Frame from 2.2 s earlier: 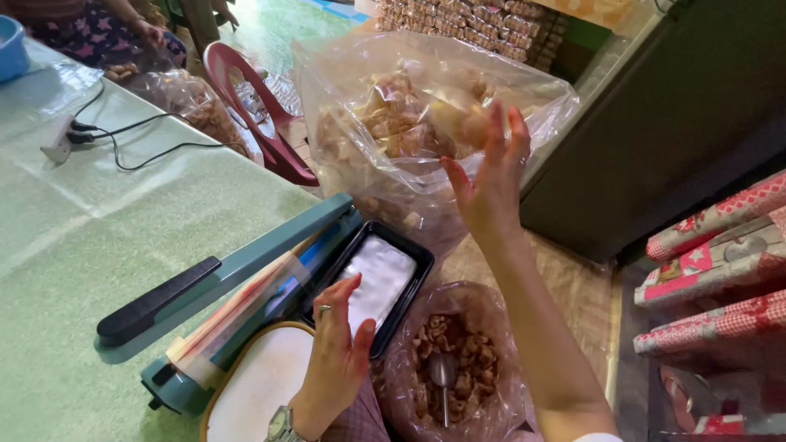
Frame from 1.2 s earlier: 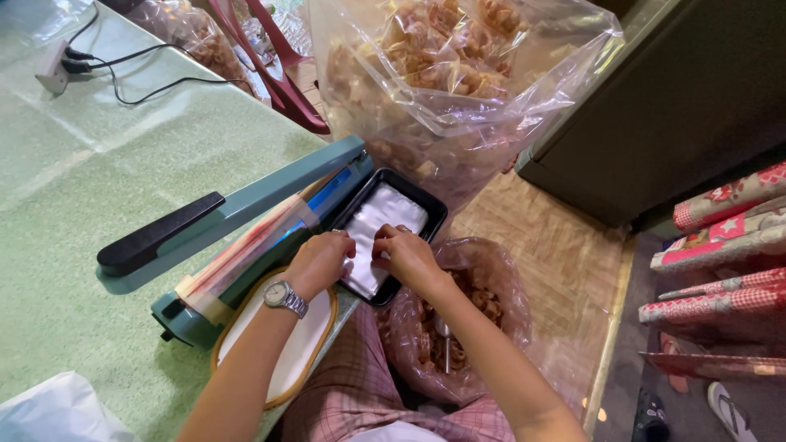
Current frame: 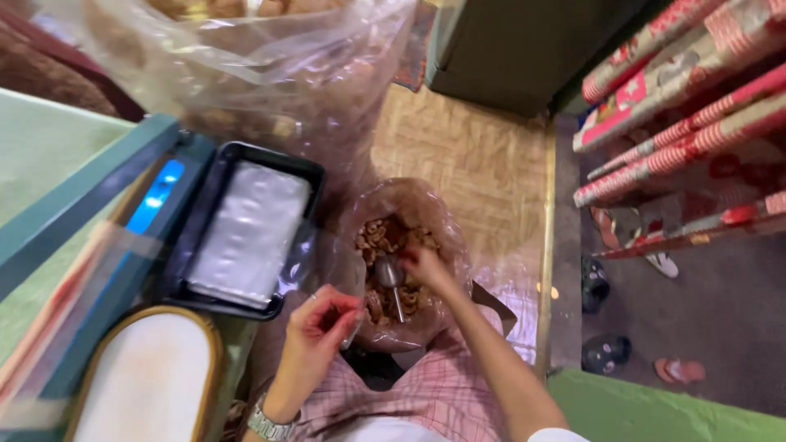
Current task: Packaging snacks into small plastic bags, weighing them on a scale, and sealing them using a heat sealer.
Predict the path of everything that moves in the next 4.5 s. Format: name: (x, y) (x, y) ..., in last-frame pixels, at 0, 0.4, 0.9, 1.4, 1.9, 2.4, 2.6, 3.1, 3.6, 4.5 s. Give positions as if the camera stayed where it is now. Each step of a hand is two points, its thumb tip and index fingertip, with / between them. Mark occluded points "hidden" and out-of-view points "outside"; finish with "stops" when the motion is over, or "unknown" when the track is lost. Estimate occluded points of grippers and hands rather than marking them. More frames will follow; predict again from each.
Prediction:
metal scoop: (389, 274) (387, 277) (422, 251) (440, 231) (421, 264) (415, 258) (412, 273) (407, 274) (407, 262) (410, 278)
small clear snack bag: (322, 273) (355, 304) (351, 309) (374, 308) (379, 301) (367, 289) (363, 288) (364, 288) (362, 285) (353, 285)
left hand: (360, 318)/(361, 312) (355, 318)/(352, 310) (351, 312)/(350, 303) (369, 313)/(373, 302) (376, 307)/(380, 298) (367, 299)/(368, 286) (364, 296)/(366, 287) (363, 294)/(366, 285) (362, 288)/(364, 278) (352, 286)/(354, 274)
right hand: (405, 264)/(403, 256) (389, 305)/(394, 302) (448, 273)/(443, 268) (442, 244)/(441, 250) (435, 271)/(440, 280) (431, 276)/(432, 285) (431, 279)/(428, 281) (433, 287)/(431, 288) (423, 285)/(421, 286) (435, 297)/(422, 281)

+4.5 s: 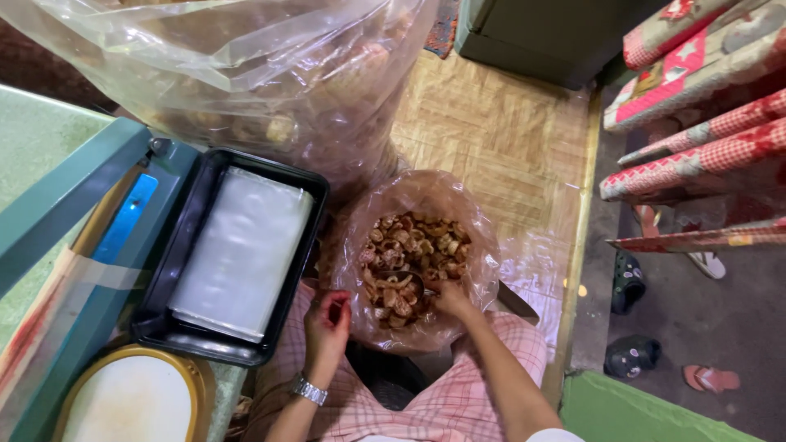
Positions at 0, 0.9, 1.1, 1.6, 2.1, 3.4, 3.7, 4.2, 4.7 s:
metal scoop: (415, 281) (442, 285) (445, 286) (444, 285) (451, 287) hidden hidden (402, 340) (402, 340)
small clear snack bag: (349, 307) (390, 292) (399, 292) (411, 296) (414, 293) (410, 354) (425, 372) (418, 349) (402, 371)
left hand: (348, 308)/(350, 295) (388, 281)/(391, 275) (399, 280)/(402, 276) (414, 278)/(416, 275) (413, 281)/(414, 276) (387, 345)/(412, 320) (379, 384)/(447, 342) (425, 399)/(419, 327) (422, 414)/(414, 363)
right hand: (442, 303)/(428, 284) (479, 320)/(474, 301) (489, 314)/(484, 294) (476, 304)/(481, 293) (491, 287)/(492, 294) (400, 312)/(409, 307) (408, 337)/(415, 330) (457, 365)/(464, 340) (448, 380)/(419, 361)

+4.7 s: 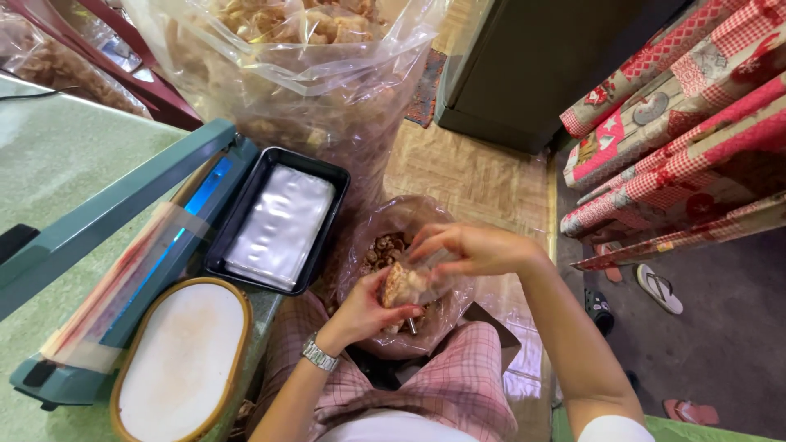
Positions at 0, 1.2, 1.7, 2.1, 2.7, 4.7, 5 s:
teal heat sealer: (81, 228) (81, 228) (81, 228) (81, 228) (81, 228) (102, 256) (176, 243)
small clear snack bag: (403, 285) (285, 272) (169, 339) (157, 359) (139, 364) (191, 328) (191, 328)
left hand: (419, 325)/(412, 291) (233, 336)/(237, 246) (114, 382)/(110, 339) (106, 395)/(76, 350) (90, 373)/(58, 369) (97, 323)/(101, 321) (98, 304)/(102, 292)
right hand: (436, 277)/(415, 267) (285, 315)/(299, 225) (172, 331)/(154, 292) (175, 345)/(143, 335) (116, 357)/(88, 353) outside outside

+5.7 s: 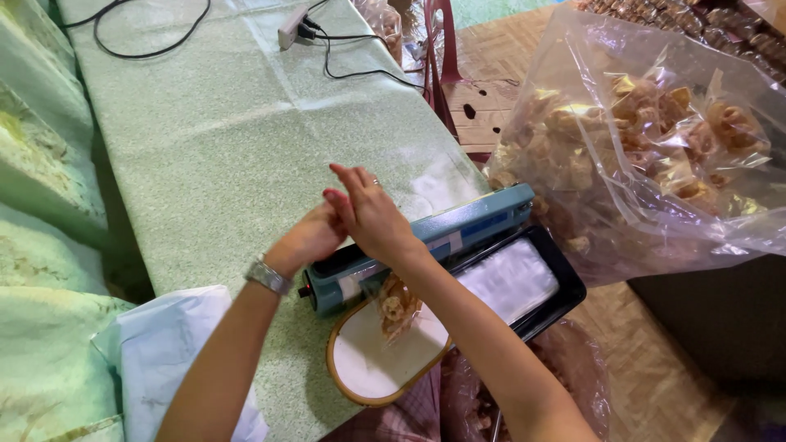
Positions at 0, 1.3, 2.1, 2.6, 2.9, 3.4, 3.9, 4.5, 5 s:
metal scoop: (497, 417) (497, 417) (497, 417) (497, 417) (497, 417) (497, 417) (497, 417) (506, 365) (510, 379)
teal heat sealer: (425, 232) (419, 232) (411, 214) (446, 171) stops
small clear snack bag: (398, 306) (387, 302) (395, 310) (752, 119) (750, 136) (750, 136) hidden hidden hidden
small clear snack bag: hidden hidden hidden hidden (507, 286) (504, 289) (593, 343) (494, 364) (492, 373)
left hand: (358, 237)/(354, 229) (367, 215)/(347, 227) (416, 171)/(395, 155) (521, 296)/(530, 275) (474, 289)/(477, 297) (473, 296)/(476, 295) (576, 370)/(594, 357) (488, 383)/(491, 375) (489, 373)/(492, 370)
right hand: (329, 196)/(327, 168) (387, 271)/(388, 282) (399, 318)/(397, 300) (731, 193)/outside (482, 322)/(497, 304) (505, 299)/(505, 294) (588, 322)/(595, 310) (495, 391)/(497, 395) (522, 415)/(519, 416)

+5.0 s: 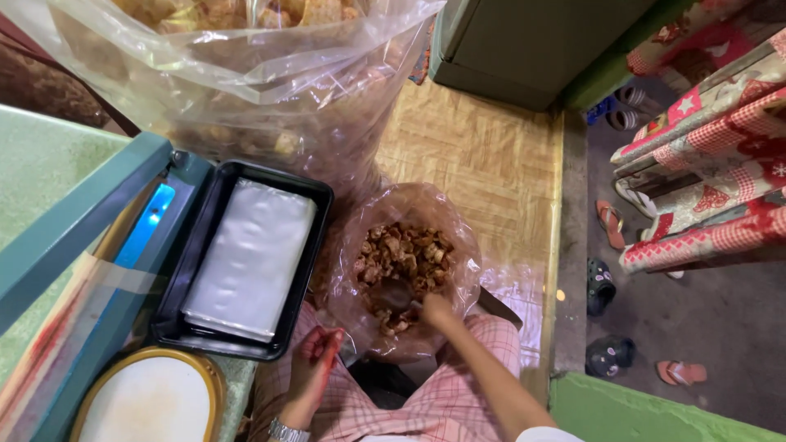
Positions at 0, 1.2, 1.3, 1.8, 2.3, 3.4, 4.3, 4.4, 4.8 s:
metal scoop: (397, 295) (412, 284) (406, 287) (403, 313) (406, 297) (405, 293) (421, 287) stops
small clear snack bag: (345, 336) (350, 331) (353, 330) (349, 334) (353, 320) (365, 303) (391, 295) stops
left hand: (341, 340)/(343, 334) (350, 336)/(350, 323) (351, 338)/(352, 324) (350, 340)/(352, 326) (348, 323)/(348, 311) (358, 301)/(362, 288) (392, 283)/(392, 277) (394, 283)/(393, 277) (388, 282)/(388, 272)
right hand: (428, 311)/(428, 312) (439, 297)/(438, 296) (431, 309)/(430, 308) (427, 321)/(427, 313) (433, 309)/(430, 293) (428, 323)/(429, 306) (451, 298)/(451, 295) (452, 294)/(451, 296) (463, 288)/(461, 297)

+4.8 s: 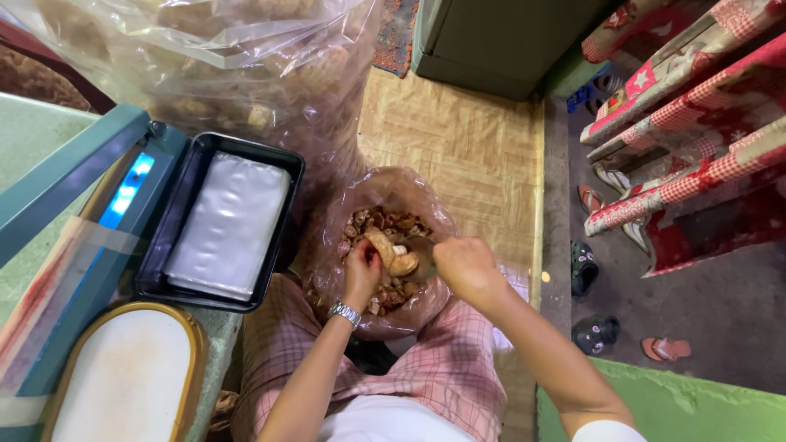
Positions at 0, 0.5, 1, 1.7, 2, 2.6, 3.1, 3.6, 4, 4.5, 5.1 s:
small clear snack bag: (379, 268) (381, 263) (382, 263) (371, 268) (377, 265) (358, 256) (345, 270) (371, 292) (359, 282) (350, 265) (364, 263)
curved pork rind piece: hidden hidden hidden hidden hidden hidden hidden hidden hidden (411, 221) (383, 255)
left hand: (379, 257)/(379, 247) (377, 252)/(378, 248) (377, 253)/(377, 251) (367, 255)/(366, 250) (368, 246)/(362, 235) (380, 308)/(362, 259) (368, 303)/(337, 255) (356, 295)/(358, 276) (377, 309)/(349, 266) (346, 278)/(334, 244) (356, 283)/(337, 239)
right hand: (449, 257)/(448, 267) (436, 256)/(436, 263) (445, 249)/(444, 259) (412, 284)/(429, 252) (388, 274)/(395, 270) (395, 216)/(394, 202) (390, 282)/(386, 274) (382, 290)/(373, 296) (385, 276)/(383, 271) (434, 235)/(431, 222) (405, 262)/(404, 250)

